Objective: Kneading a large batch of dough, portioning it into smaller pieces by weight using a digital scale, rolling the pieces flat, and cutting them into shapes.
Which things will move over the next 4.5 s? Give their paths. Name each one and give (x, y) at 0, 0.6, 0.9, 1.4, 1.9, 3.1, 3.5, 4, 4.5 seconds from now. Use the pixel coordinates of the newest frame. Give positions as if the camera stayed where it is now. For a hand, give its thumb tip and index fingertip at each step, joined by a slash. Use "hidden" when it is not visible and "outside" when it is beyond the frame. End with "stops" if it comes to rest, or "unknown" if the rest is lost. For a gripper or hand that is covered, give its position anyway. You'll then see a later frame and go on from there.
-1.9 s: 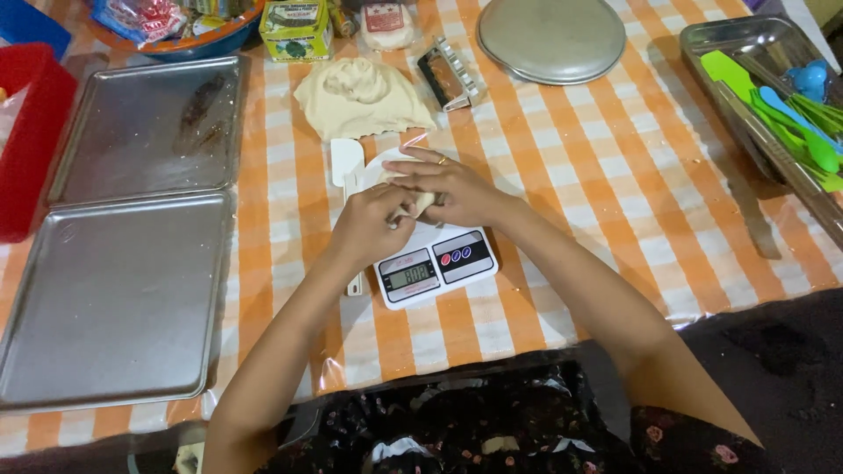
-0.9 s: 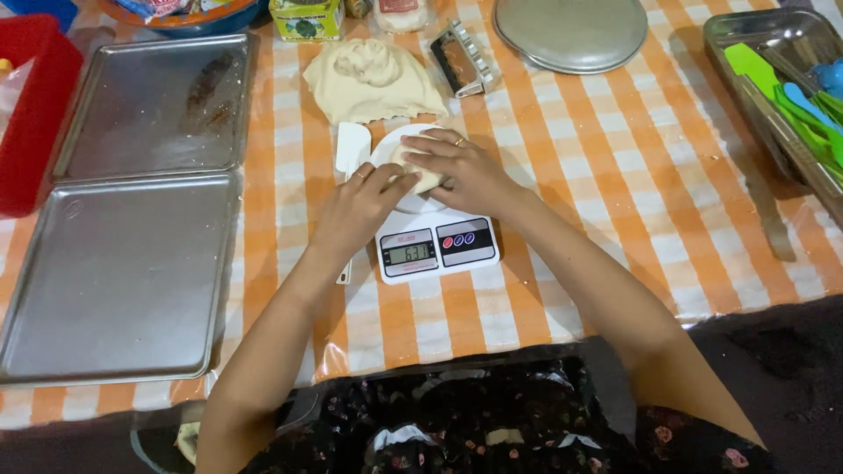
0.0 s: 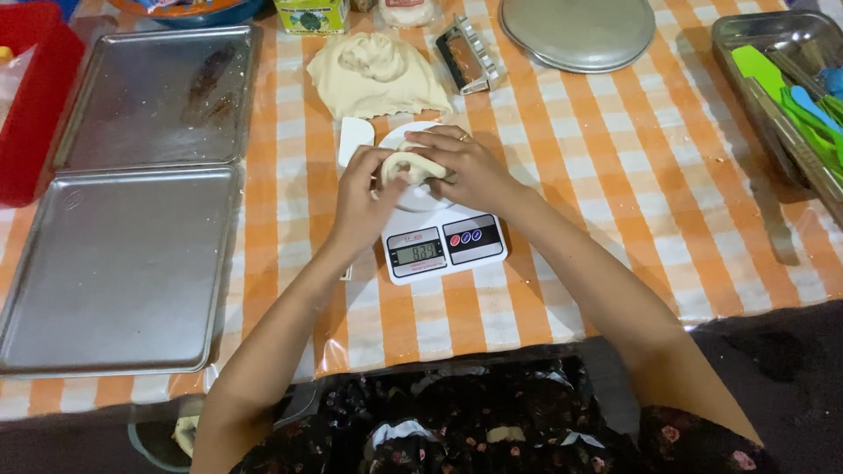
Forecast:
portion of dough: (414, 166) (422, 171) (417, 178) (430, 154) (444, 166) (444, 166) (444, 166) (447, 165) (444, 179)
small scrap of dough: hidden hidden hidden (339, 165) (373, 145) (363, 61) hidden hidden hidden
left hand: (402, 176)/(401, 155) (424, 176)/(417, 166) (410, 195)/(421, 191) (341, 177)/(350, 167) (378, 159)/(363, 128) (363, 62)/(373, 54) (366, 77)/(375, 65) (425, 172)/(430, 171) (425, 179)/(434, 174)
right hand: (424, 180)/(407, 153) (422, 184)/(412, 162) (421, 186)/(405, 156) (452, 169)/(428, 133) (443, 189)/(439, 102) (501, 115)/(518, 82) (503, 109)/(509, 86) (438, 194)/(432, 148) (422, 185)/(422, 173)

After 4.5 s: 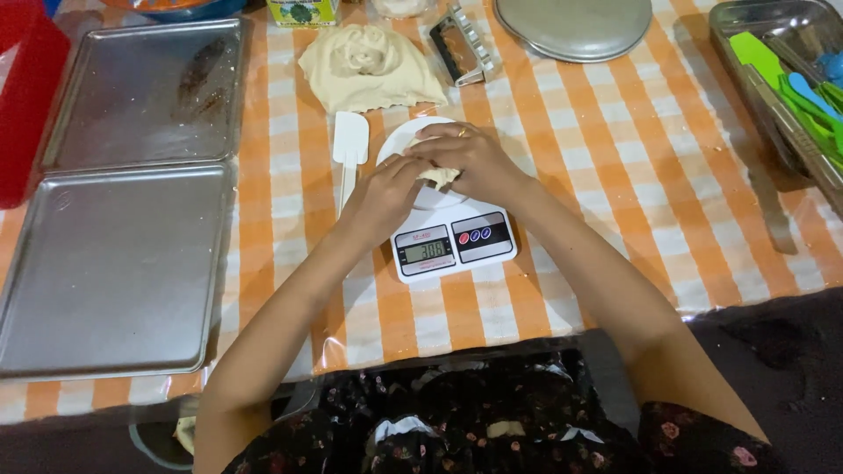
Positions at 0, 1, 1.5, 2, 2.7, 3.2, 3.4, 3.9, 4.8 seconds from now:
portion of dough: (440, 172) (427, 156) (438, 152) (438, 152) (437, 151) (440, 157) (482, 150) (546, 145) (689, 83)
white digital kitchen scale: (448, 209) (448, 209) (448, 209) (448, 209) (448, 209) (470, 205) (512, 198) (582, 191) (672, 176)
left hand: (421, 173)/(430, 168) (346, 55)/(343, 40) (351, 103)/(331, 65) (359, 114)/(358, 82) (399, 181)/(402, 162) (416, 229)/(398, 200) (446, 227)/(433, 192) (519, 207)/(512, 184) (660, 249)/(628, 163)
right hand: (418, 179)/(418, 167) (430, 184)/(410, 144) (479, 145)/(454, 100) (537, 83)/(533, 57) (431, 165)/(437, 107) (429, 180)/(432, 137) (471, 183)/(469, 120) (523, 162)/(535, 127) (714, 47)/(662, 58)

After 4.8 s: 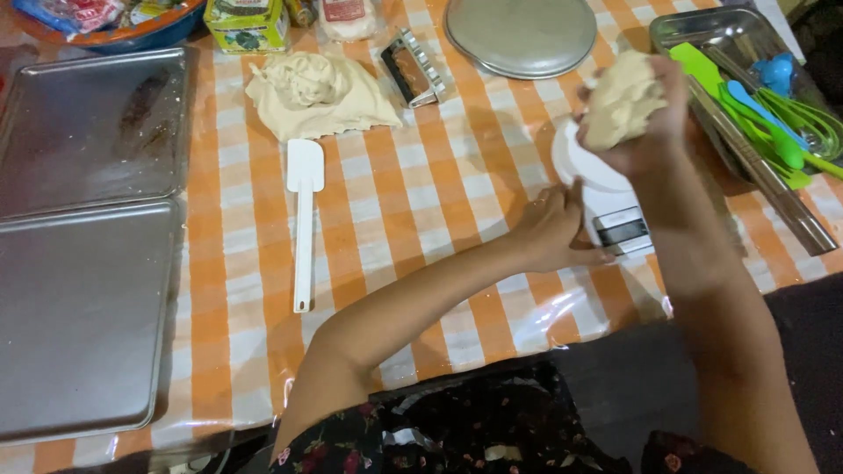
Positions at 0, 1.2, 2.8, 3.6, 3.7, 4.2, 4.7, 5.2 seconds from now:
portion of dough: (623, 101) (507, 180) (507, 180) (507, 180) (507, 180) (507, 180) (514, 160) (522, 141)
round metal pan: (520, 29) (516, 17) (395, 100) (399, 250) (395, 244) (366, 229) (370, 241) (370, 241)
white spatula: (304, 221) (304, 221) (294, 235) (242, 210) (239, 222) (255, 232) (251, 233) (236, 247)
left hand: (614, 262)/(579, 176) (422, 212)/(435, 200) (318, 187)/(280, 148) (269, 206)/(242, 185) (254, 199)/(232, 186) (272, 180)/(239, 161) (266, 170)/(243, 159) (271, 171)/(245, 157)
right hand: (646, 64)/(600, 75) (489, 47)/(461, 31) outside (403, 346)/(427, 345) (395, 342)/(422, 345) (319, 318)/(336, 331) (469, 181)/(466, 141) (520, 108)/(517, 98)

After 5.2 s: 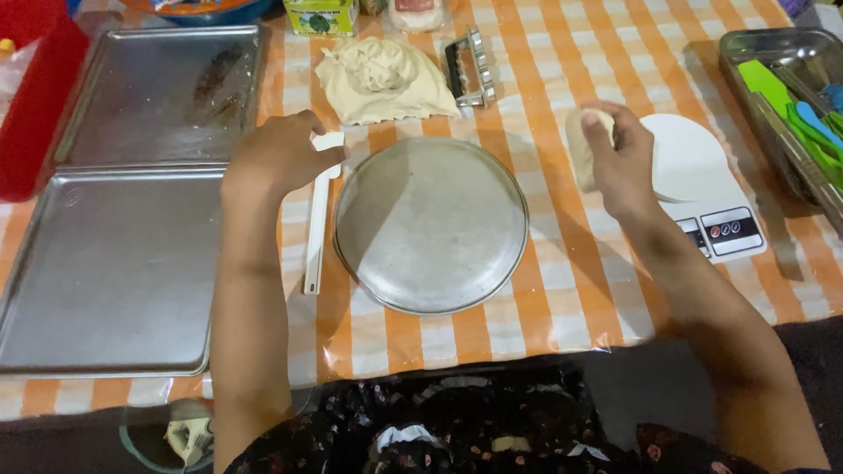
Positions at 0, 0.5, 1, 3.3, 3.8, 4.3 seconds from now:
portion of dough: (589, 145) (417, 218) (437, 224) (452, 233) (436, 236) (436, 236)
steel rolling pin: (803, 162) (803, 162) (803, 162) hidden hidden (665, 170)
left hand: (344, 151)/(318, 136) (367, 170)/(345, 146) (440, 246)/(431, 193) (486, 253)/(467, 159) (454, 219)/(447, 145) (461, 227)/(471, 174)
right hand: (592, 112)/(588, 103) (399, 254)/(402, 216) (440, 254)/(429, 199) unknown

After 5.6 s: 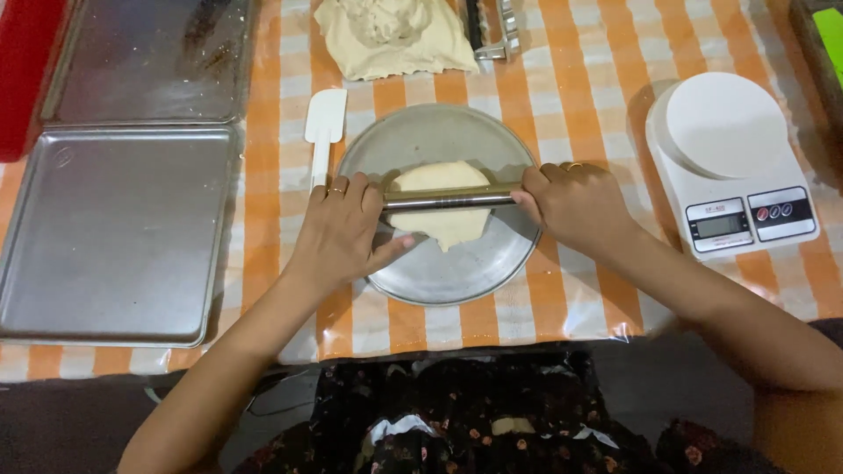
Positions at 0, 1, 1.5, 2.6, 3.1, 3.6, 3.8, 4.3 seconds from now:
steel rolling pin: (450, 199) (448, 204) (451, 223) (462, 240) (467, 230) (453, 177) (452, 165) (457, 190)
left hand: (414, 242)/(374, 198) (407, 224)/(375, 206) (417, 268)/(376, 219) (392, 275)/(395, 245) (394, 255)/(390, 222) (395, 186)/(376, 179) (395, 172)/(366, 172) (395, 188)/(378, 200)
right hand: (513, 194)/(540, 192) (511, 192)/(541, 199) (520, 220)/(546, 213) (525, 245)/(542, 208) (531, 235)/(556, 203) (516, 157)/(547, 178) (520, 141)/(554, 165) (525, 155)/(563, 194)

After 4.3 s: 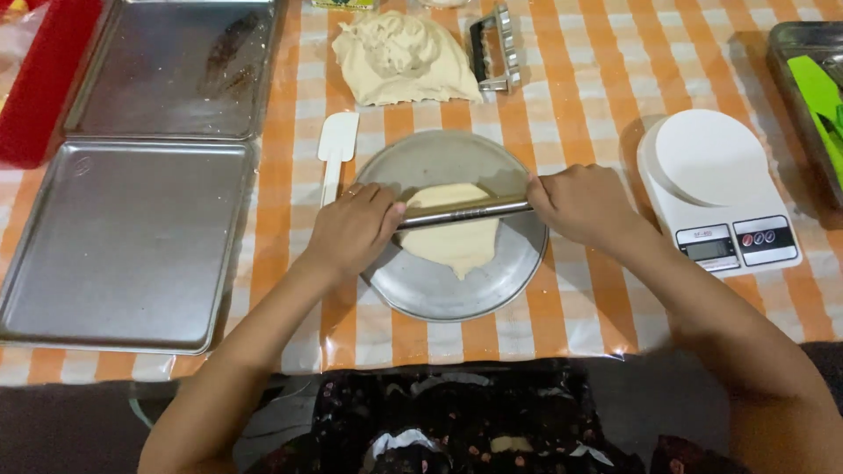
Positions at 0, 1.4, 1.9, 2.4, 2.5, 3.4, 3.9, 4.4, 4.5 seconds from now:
steel rolling pin: (462, 212) (460, 184) (466, 179) (462, 170) (461, 169) (450, 153) (462, 156) (470, 193) (471, 198)
left hand: (404, 208)/(387, 219) (402, 167)/(394, 184) (410, 164)/(393, 170) (400, 155)/(390, 161) (400, 153)/(391, 161) (403, 132)/(390, 131) (417, 121)/(376, 161) (417, 204)/(395, 197) (421, 220)/(397, 200)
right hand: (527, 181)/(562, 219) (508, 161)/(527, 191) (497, 166)/(517, 178) (498, 151)/(522, 180) (498, 148)/(519, 178) (489, 134)/(500, 151) (504, 82)/(539, 126) (508, 165)/(535, 202) (507, 178)/(527, 197)

